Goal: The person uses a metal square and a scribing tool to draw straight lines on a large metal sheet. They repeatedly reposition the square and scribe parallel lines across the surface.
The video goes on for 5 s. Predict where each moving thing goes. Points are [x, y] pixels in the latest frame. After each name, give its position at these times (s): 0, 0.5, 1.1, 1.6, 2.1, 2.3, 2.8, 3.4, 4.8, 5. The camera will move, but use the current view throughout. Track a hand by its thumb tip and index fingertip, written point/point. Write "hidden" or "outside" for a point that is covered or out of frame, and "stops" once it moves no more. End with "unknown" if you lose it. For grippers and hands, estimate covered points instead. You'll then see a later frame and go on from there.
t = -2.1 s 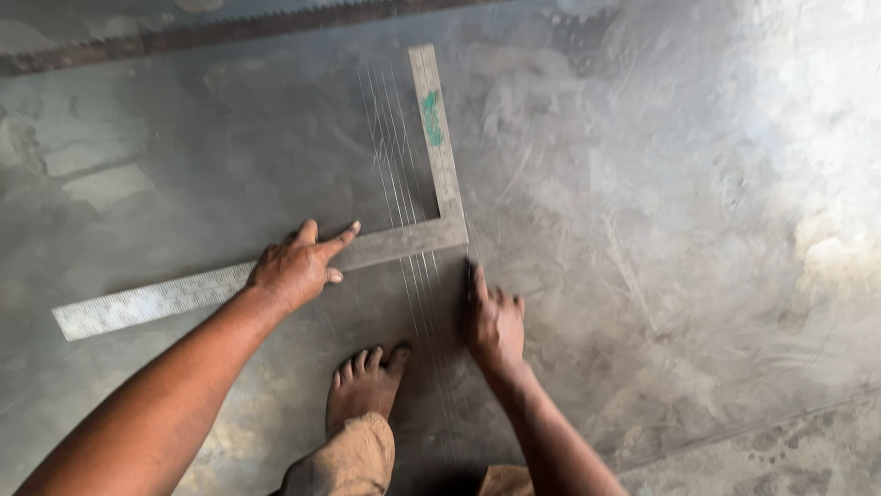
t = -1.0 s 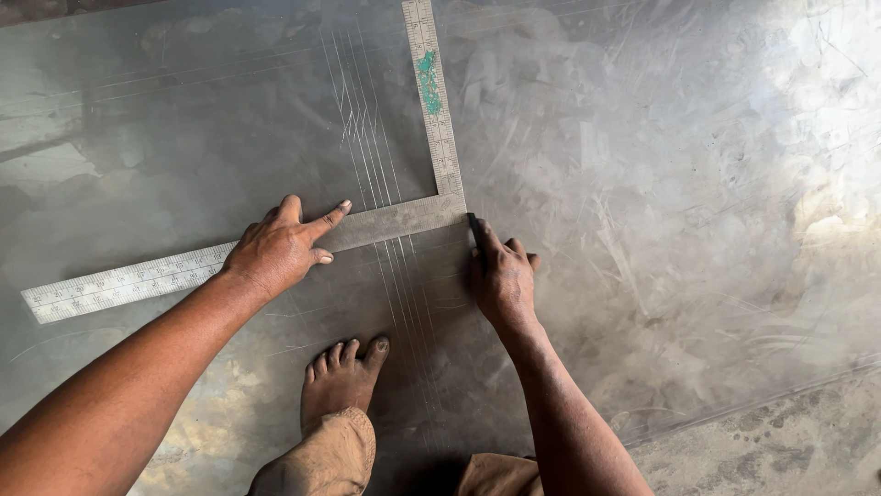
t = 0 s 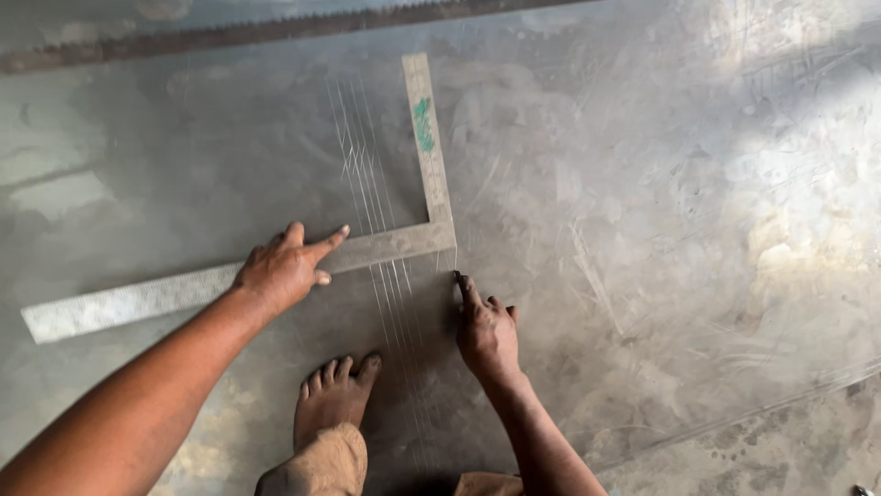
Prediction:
L-shaped metal square: [373, 248] [371, 321] [366, 350] [370, 349] [377, 347] [381, 347] [381, 346] [377, 347] [386, 342] [386, 342]
flat black scribing blade: [461, 287] [551, 356] [546, 350] [552, 348] [553, 345] [519, 350] [467, 348] [464, 350] [478, 346] [477, 347]
left hand: [327, 282]/[348, 232] [322, 352]/[345, 307] [320, 387]/[341, 334] [320, 387]/[344, 337] [330, 384]/[350, 337] [334, 384]/[355, 336] [332, 382]/[353, 333] [327, 385]/[348, 336] [338, 380]/[359, 330] [338, 379]/[358, 331]
right hand: [468, 314]/[472, 275] [549, 368]/[556, 362] [539, 366]/[550, 355] [544, 364]/[557, 350] [550, 359]/[558, 351] [518, 368]/[524, 346] [472, 366]/[474, 337] [475, 373]/[475, 338] [482, 360]/[479, 336] [482, 361]/[479, 334]

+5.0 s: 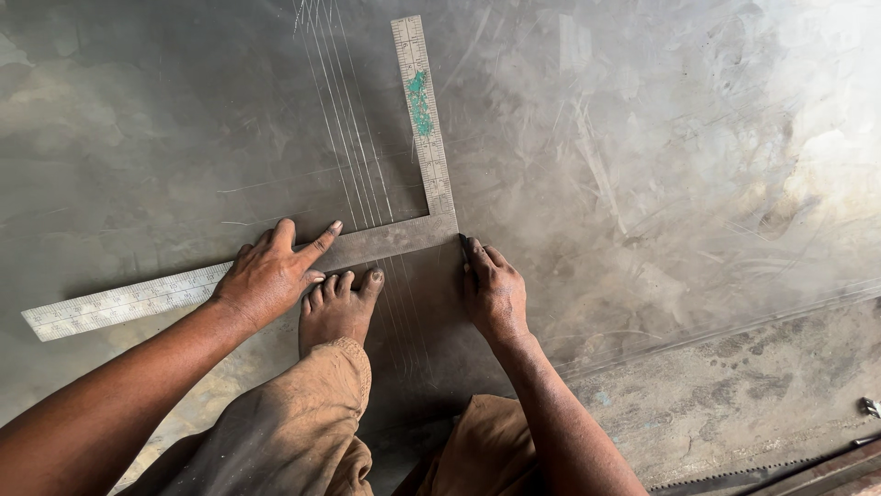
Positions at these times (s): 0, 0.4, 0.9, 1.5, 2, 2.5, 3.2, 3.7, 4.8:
L-shaped metal square: [369, 244] [367, 243] [372, 242] [301, 249] [293, 260] stops
flat black scribing blade: [465, 249] [464, 251] [466, 257] [416, 295] [406, 293] [400, 288] [368, 278] stops
left hand: [319, 280]/[339, 231] [318, 278]/[338, 231] [322, 277]/[343, 226] [255, 287]/[270, 236] [246, 297]/[263, 251] stops
right hand: [471, 264]/[469, 236] [467, 269]/[468, 240] [463, 285]/[472, 250] [415, 308]/[418, 291] [400, 306]/[403, 278] [399, 302]/[398, 280] [369, 291]/[366, 265] stops

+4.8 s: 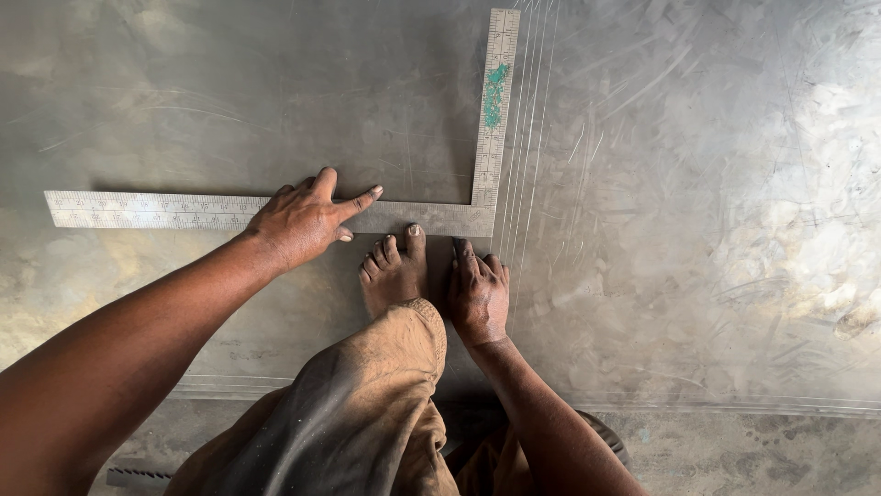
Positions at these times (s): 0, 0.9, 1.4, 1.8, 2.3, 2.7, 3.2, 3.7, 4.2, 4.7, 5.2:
L-shaped metal square: [402, 218] [399, 219] [396, 214] [398, 129] [399, 111] [404, 116] [411, 118] stops
flat black scribing blade: [458, 251] [446, 269] [501, 257] [544, 265] [540, 267] [544, 266] [541, 222] [473, 159] [470, 158] [461, 176] [449, 218]
left hand: [345, 241]/[378, 200] [345, 238]/[378, 196] [340, 236]/[370, 196] [348, 154]/[369, 108] [348, 134]/[375, 92] [350, 137]/[379, 94] [356, 138]/[385, 96] stops
right hand: [457, 264]/[463, 239] [435, 297]/[454, 260] [494, 277]/[510, 250] [538, 274]/[547, 259] [535, 277]/[546, 262] [540, 274]/[551, 259] [537, 229]/[540, 215] [465, 159]/[474, 141] [465, 155]/[474, 137] [452, 181]/[469, 152] [441, 228]/[454, 207]

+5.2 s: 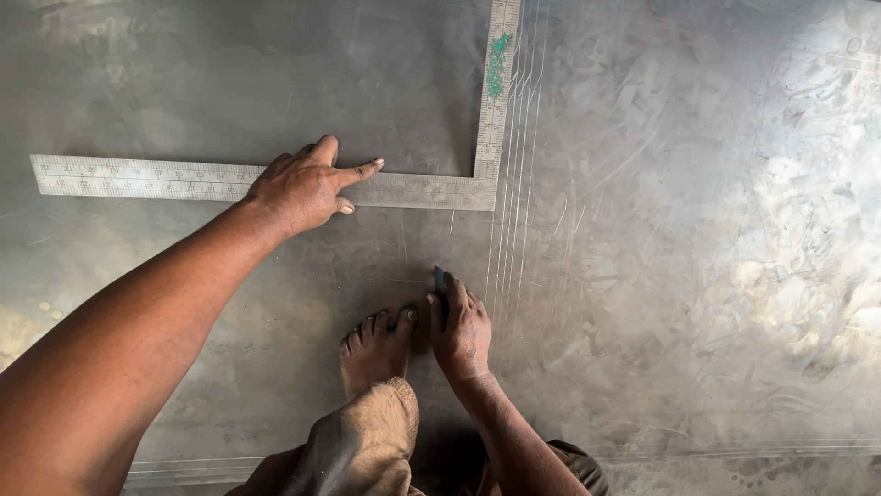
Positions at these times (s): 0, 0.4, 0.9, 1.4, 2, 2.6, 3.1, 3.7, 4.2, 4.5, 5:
L-shaped metal square: [402, 190] [360, 189] [361, 189] [362, 188] [362, 189] [362, 189] [360, 205] [356, 283] stops
flat black scribing blade: [440, 282] [442, 283] [444, 278] [445, 224] [442, 225] [441, 226] [449, 313] [436, 346] [439, 342] [440, 341] [442, 333]
left hand: [351, 212]/[379, 172] [305, 209]/[333, 170] [304, 210]/[333, 171] [308, 209]/[337, 168] [306, 210]/[337, 168] [306, 210]/[336, 169] [306, 231]/[330, 188] [299, 309]/[328, 267] stops
right hand: [434, 292]/[445, 271] [436, 295]/[448, 276] [438, 289]/[447, 268] [442, 229]/[446, 213] [440, 231]/[446, 211] [436, 233]/[445, 213] [448, 323]/[449, 301] [436, 356]/[437, 334] [439, 351]/[440, 332] [439, 351]/[439, 330] [441, 343]/[441, 323]

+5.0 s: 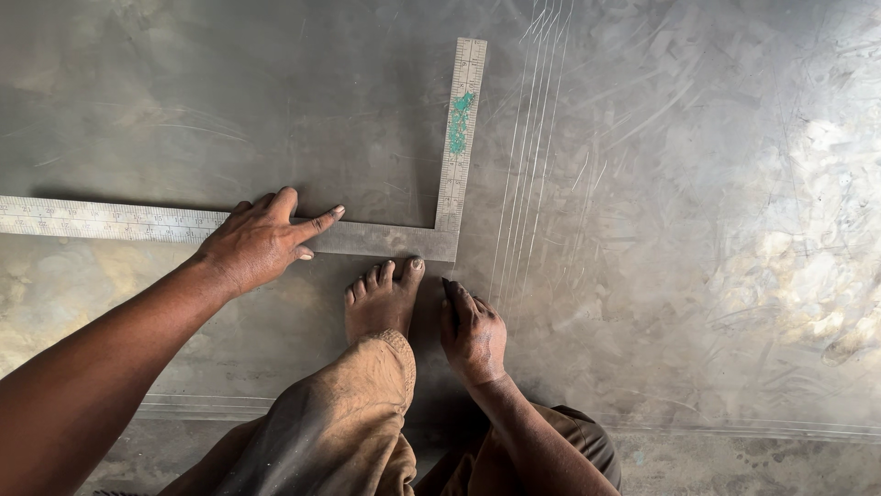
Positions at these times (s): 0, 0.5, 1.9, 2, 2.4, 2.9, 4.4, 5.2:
L-shaped metal square: [365, 238] [365, 239] [364, 241] [389, 249] [454, 271] [456, 276] stops
flat black scribing blade: [449, 292] [444, 277] [488, 322] [528, 318] [583, 300] [596, 296] [551, 291] [565, 265]
left hand: [306, 258]/[342, 217] [309, 257]/[342, 218] [309, 264]/[339, 223] [345, 270]/[381, 218] [402, 292]/[429, 243] [400, 293]/[429, 248] [397, 290]/[431, 246] [379, 304]/[438, 248]
right hand: [448, 302]/[449, 282] [444, 287]/[446, 266] [489, 305]/[501, 284] [527, 306]/[541, 284] [575, 311]/[582, 301] [584, 307]/[593, 297] [553, 310]/[557, 284] [564, 270]/[575, 249]

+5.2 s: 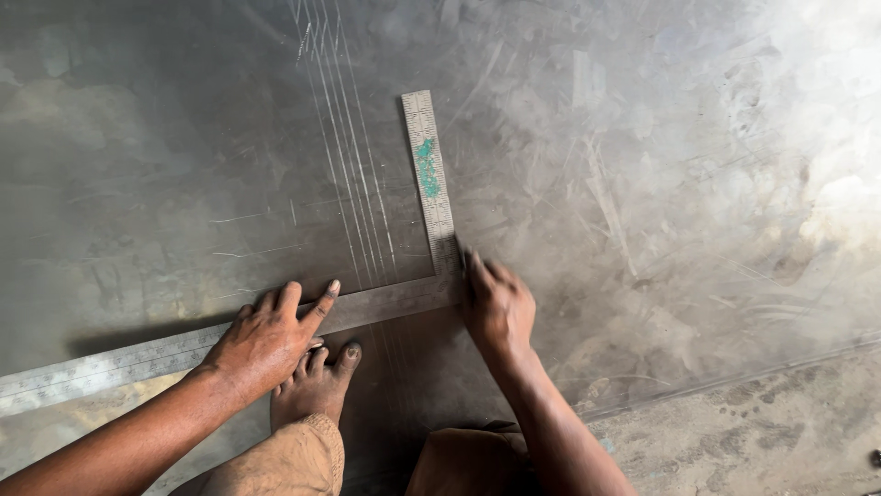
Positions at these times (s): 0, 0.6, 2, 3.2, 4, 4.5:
L-shaped metal square: [374, 306] [379, 305] [357, 311] stops
flat black scribing blade: [465, 266] [468, 267] [443, 323] [459, 315] [433, 196] [456, 304]
left hand: [293, 364]/[336, 288] [314, 345]/[338, 289] [301, 348]/[323, 293] [294, 347]/[320, 295] [301, 346]/[325, 292] [303, 345]/[323, 296]
right hand: [466, 271]/[470, 246] [473, 275]/[472, 248] [452, 340]/[448, 318] [461, 333]/[461, 313] [445, 215]/[440, 189] [465, 308]/[458, 282]

